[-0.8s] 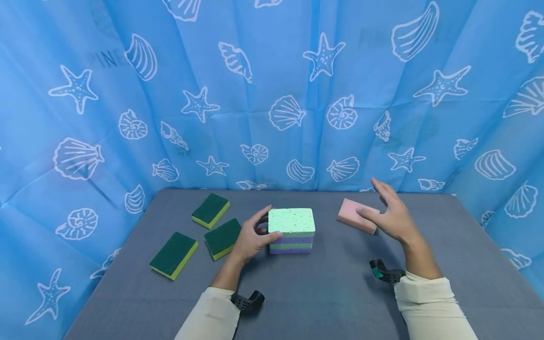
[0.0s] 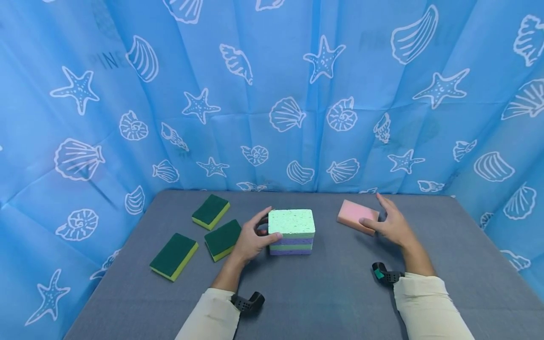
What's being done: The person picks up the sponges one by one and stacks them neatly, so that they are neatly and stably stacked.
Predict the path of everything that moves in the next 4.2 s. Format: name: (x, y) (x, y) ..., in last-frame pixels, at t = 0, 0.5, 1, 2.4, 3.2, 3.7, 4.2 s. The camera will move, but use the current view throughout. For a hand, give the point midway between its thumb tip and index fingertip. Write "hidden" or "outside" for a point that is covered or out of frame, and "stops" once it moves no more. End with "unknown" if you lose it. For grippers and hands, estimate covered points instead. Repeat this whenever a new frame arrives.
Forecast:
pink sponge: (357, 216) (357, 216) (357, 217) (352, 205) (333, 204) (318, 208) (304, 211)
right hand: (375, 206) (371, 214) (373, 219) (368, 207) (351, 205) (336, 209) (322, 210)

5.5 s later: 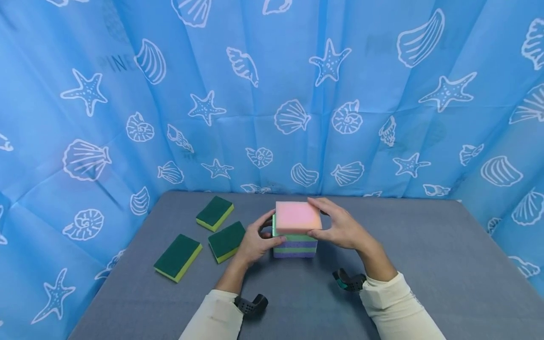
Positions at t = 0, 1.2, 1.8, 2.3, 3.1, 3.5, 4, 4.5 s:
left hand: (285, 223) (285, 223) (284, 223) (282, 221) (230, 221) (199, 229) (173, 241) (167, 250)

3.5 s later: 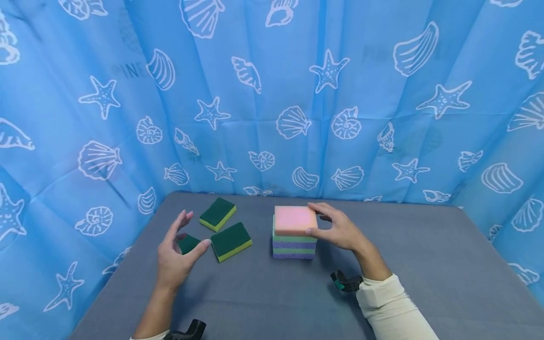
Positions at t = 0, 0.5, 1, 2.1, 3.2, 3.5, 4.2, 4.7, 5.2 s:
green and yellow sponge: (185, 247) (185, 247) (185, 247) (180, 253) (190, 235) (203, 224) (236, 206) (264, 203) (281, 204)
left hand: (202, 226) (177, 238) (171, 247) (175, 260) (182, 241) (196, 230) (229, 209) (254, 204) (272, 204)

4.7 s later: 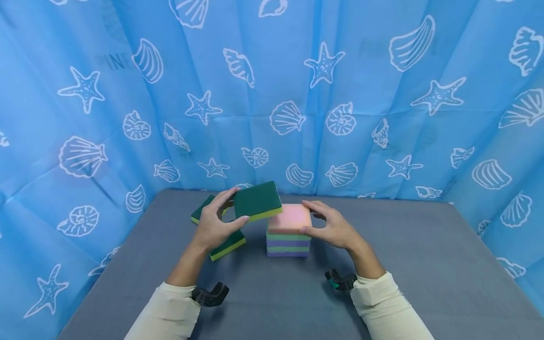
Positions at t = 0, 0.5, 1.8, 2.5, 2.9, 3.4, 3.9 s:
green and yellow sponge: (258, 202) (275, 203) (290, 209) stops
left hand: (248, 202) (266, 202) (283, 205) stops
right hand: (306, 215) (306, 214) (305, 215) (309, 213) (318, 198) (310, 202) (308, 205)

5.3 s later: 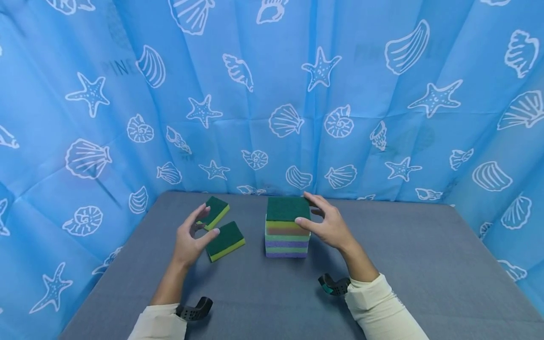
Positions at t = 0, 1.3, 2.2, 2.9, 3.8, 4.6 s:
green and yellow sponge: (225, 241) (225, 241) (219, 239) (215, 231) (219, 209) (246, 198)
left hand: (216, 218) (216, 237) (218, 241) (214, 232) (221, 211) (244, 197)

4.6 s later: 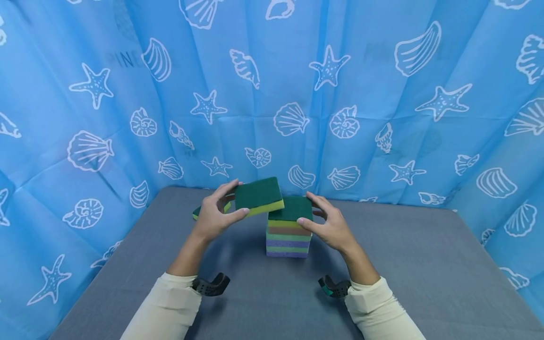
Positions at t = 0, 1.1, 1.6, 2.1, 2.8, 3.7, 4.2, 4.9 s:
green and yellow sponge: (259, 196) (289, 199) stops
left hand: (248, 195) (278, 194) (282, 195) (282, 196) (284, 196) (285, 196) (284, 196) (274, 193)
right hand: (308, 206) (308, 207) (307, 207) (308, 207) (311, 205) (317, 194) (314, 196) (314, 198)

